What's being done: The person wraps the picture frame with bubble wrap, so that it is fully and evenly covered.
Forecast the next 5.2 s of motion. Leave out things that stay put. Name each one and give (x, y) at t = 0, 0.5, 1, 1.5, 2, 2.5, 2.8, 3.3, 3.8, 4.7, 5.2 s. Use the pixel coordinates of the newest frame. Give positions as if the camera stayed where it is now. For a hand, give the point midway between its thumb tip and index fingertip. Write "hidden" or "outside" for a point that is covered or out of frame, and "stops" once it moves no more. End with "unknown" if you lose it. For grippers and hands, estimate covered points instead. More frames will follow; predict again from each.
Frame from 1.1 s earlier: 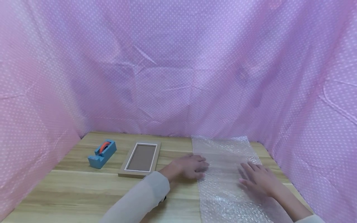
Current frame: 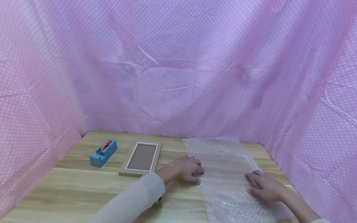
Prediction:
clear bubble wrap sheet: (228, 175) (223, 173) (219, 172) (216, 171) (213, 170) (212, 170) (212, 169) (213, 170) (214, 175) stops
left hand: (202, 181) (198, 188) (192, 176) (190, 177) (188, 178) (187, 179) (184, 182) (182, 178) (152, 145) (139, 143) (138, 143)
right hand: (247, 185) (242, 179) (241, 175) (236, 170) (233, 167) (233, 168) (237, 172) stops

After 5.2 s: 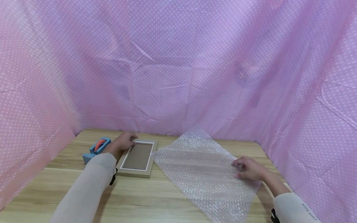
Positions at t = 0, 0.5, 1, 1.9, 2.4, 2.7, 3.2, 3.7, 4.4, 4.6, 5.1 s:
wooden picture frame: (138, 157) (136, 157) (136, 156) (159, 146) (180, 137) (192, 137) (207, 145) (211, 157) (210, 164) (209, 165) (208, 167)
left hand: (134, 141) (133, 138) (129, 132) (148, 120) (166, 113) (177, 113) (193, 122) (200, 132) (201, 142) (198, 146) (197, 156)

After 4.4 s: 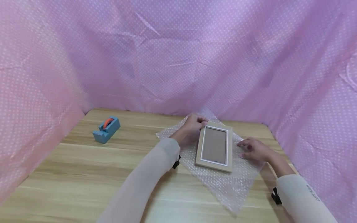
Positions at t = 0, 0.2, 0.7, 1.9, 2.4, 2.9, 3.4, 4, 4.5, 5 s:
left hand: (207, 124) (204, 128) (203, 138) (202, 141) (203, 141) (202, 141) (204, 142) (203, 143) (204, 139) (205, 137)
right hand: (238, 152) (239, 152) (238, 152) (243, 154) (258, 158) (252, 149) (230, 144) (209, 151) stops

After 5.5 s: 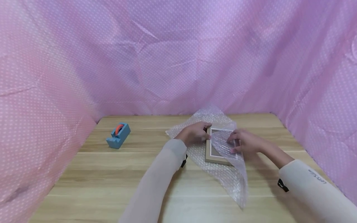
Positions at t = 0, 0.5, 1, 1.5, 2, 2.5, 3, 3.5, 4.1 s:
left hand: (212, 132) (207, 127) (179, 126) (179, 128) (209, 121) (226, 132) (232, 139) (231, 143) (206, 124)
right hand: (229, 148) (229, 147) (230, 147) (229, 148) (228, 149) (234, 147) (236, 138) (235, 142) (235, 142)

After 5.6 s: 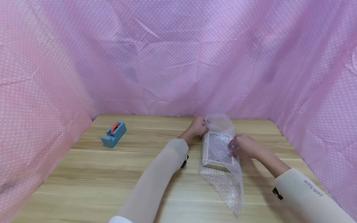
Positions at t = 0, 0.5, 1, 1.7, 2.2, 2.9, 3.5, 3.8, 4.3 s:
left hand: (208, 128) (209, 137) (208, 140) (210, 144) (209, 148) (210, 147) (213, 146) stops
right hand: (230, 154) (229, 153) (229, 149) (225, 150) (226, 149) (228, 140) (227, 143) stops

